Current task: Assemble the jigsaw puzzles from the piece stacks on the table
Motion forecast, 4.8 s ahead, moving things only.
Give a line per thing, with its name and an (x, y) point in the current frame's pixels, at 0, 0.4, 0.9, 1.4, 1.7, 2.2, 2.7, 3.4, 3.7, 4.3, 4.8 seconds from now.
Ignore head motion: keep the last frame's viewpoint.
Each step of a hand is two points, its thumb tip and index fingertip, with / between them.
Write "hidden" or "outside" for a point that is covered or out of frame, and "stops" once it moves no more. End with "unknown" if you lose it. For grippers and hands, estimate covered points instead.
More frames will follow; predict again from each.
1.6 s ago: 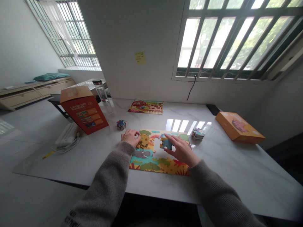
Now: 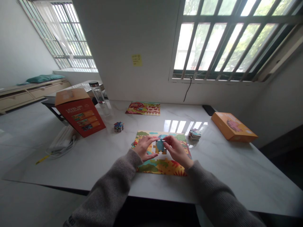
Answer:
yellow puzzle piece: hidden hidden hidden hidden hidden hidden hidden (142, 143) (143, 141) (160, 144) (163, 141)
left hand: (157, 154)/(158, 139) (154, 152)/(155, 140) (150, 145)/(152, 142) (150, 147)/(152, 146) (151, 148)/(154, 147) (163, 148)/(166, 142) (162, 145)/(164, 141) (142, 147)/(144, 141) (143, 146)/(145, 137) (161, 152)/(162, 138) (158, 145)/(158, 137)
right hand: (163, 142)/(163, 141) (162, 151)/(160, 142) (166, 152)/(165, 147) (169, 148)/(167, 143) (169, 148)/(167, 143) (169, 148)/(166, 144) (169, 148)/(166, 145) (169, 148)/(167, 145) (169, 148)/(166, 145) (164, 143)/(162, 135) (165, 141)/(166, 139)

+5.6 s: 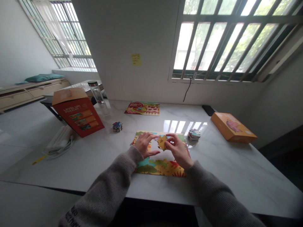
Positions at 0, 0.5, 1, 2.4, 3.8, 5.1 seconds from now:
yellow puzzle piece: (162, 143) (161, 143) (160, 143) (163, 154) stops
left hand: (160, 152)/(158, 138) (159, 151)/(158, 138) (156, 150)/(157, 138) (156, 150)/(158, 149) (161, 161)/(166, 155) (159, 156)/(163, 151)
right hand: (165, 141)/(166, 137) (165, 141)/(166, 134) (180, 137)/(175, 134) (169, 160)/(166, 157) (170, 157)/(167, 156) (171, 156)/(166, 153)

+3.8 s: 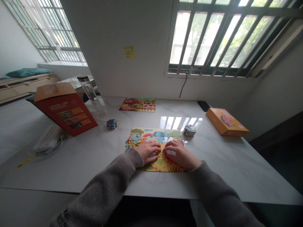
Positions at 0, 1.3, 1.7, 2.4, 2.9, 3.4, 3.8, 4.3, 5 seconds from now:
light blue puzzle piece: (135, 138) (135, 138) (135, 138) (136, 138) (135, 139) (135, 138) (141, 137) (163, 147) (160, 148)
left hand: (157, 157)/(162, 152) (155, 153)/(159, 148) (151, 147)/(155, 143) (137, 144)/(135, 138) (136, 144)/(135, 137) (134, 142)/(133, 135) (141, 143)/(139, 137) (155, 148)/(156, 144) (156, 152)/(159, 142)
right hand: (166, 154)/(163, 152) (167, 152)/(162, 150) (168, 151)/(163, 147) (168, 149)/(163, 146) (168, 149)/(163, 146) (168, 149)/(163, 145) (168, 149)/(162, 144) (163, 149)/(159, 138) (162, 147)/(160, 144)

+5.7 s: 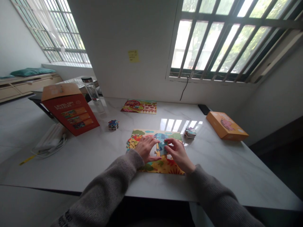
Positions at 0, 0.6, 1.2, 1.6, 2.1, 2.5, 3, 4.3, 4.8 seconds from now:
light blue puzzle piece: (161, 148) (160, 147) (169, 144) (169, 141) (170, 139) (169, 142) stops
red lion puzzle piece: (136, 139) (136, 139) (136, 139) (136, 139) (136, 139) (136, 139) (139, 139) (162, 148) (162, 151)
left hand: (161, 158)/(160, 143) (157, 155)/(158, 143) (157, 156)/(160, 147) (157, 155)/(160, 147) (157, 155)/(160, 147) (156, 154)/(160, 147) (139, 142)/(138, 137) (157, 149)/(157, 142) (155, 151)/(161, 141)
right hand: (165, 145)/(164, 142) (166, 154)/(161, 147) (176, 147)/(170, 143) (174, 147)/(168, 144) (175, 148)/(167, 144) (174, 149)/(165, 143) (174, 148)/(165, 143) (164, 149)/(161, 139) (163, 149)/(161, 140)

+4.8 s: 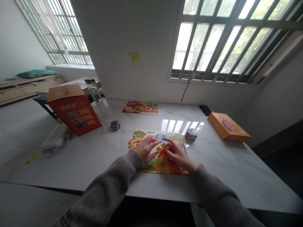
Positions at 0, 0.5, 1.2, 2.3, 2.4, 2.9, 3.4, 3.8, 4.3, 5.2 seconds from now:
red lion puzzle piece: (163, 152) (162, 151) (173, 155) (172, 156) (172, 156) (172, 156) (172, 156) (172, 156) hidden hidden
orange and brown patterned puzzle piece: (134, 142) (134, 142) (134, 142) (134, 142) (134, 142) (136, 141) (136, 140) (153, 148) (155, 150) (160, 148)
left hand: (157, 151)/(162, 142) (159, 157)/(159, 144) (158, 155)/(163, 153) (165, 163)/(169, 156) (165, 164)/(169, 157) (138, 143)/(137, 136) (136, 143)/(137, 135) (150, 152)/(153, 145) (150, 153)/(152, 148) (144, 145)/(146, 142)
right hand: (164, 150)/(162, 141) (164, 148)/(164, 143) (175, 158)/(172, 152) (184, 150)/(179, 150) (182, 152)/(178, 155) (179, 153)/(175, 154) (180, 153)/(175, 153) (177, 150)/(172, 147) (161, 152)/(156, 145) (164, 149)/(161, 142)

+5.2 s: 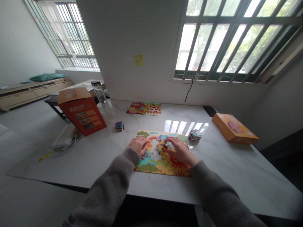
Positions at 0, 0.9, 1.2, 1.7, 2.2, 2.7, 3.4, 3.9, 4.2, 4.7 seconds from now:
orange and brown patterned puzzle piece: (163, 149) (157, 145) (154, 145) (155, 145) (156, 144) hidden hidden hidden hidden hidden
yellow puzzle piece with dark markings: hidden hidden hidden hidden (140, 144) (150, 146) (155, 146) (157, 146) (160, 146) (155, 152)
left hand: (147, 145)/(150, 143) (148, 147)/(149, 144) (149, 147)/(152, 143) (152, 150)/(156, 146) (138, 146)/(138, 138) (146, 150)/(146, 144) (156, 151)/(154, 144) (154, 154)/(156, 140) (152, 153)/(153, 141) (150, 147)/(152, 144)
right hand: (167, 150)/(165, 143) (161, 149)/(158, 142) (158, 147)/(156, 143) (160, 147)/(156, 144) (162, 148)/(157, 145) (162, 149)/(158, 145) (160, 143)/(158, 140) (160, 142)/(160, 143) (160, 149)/(157, 143) (160, 157)/(157, 152)

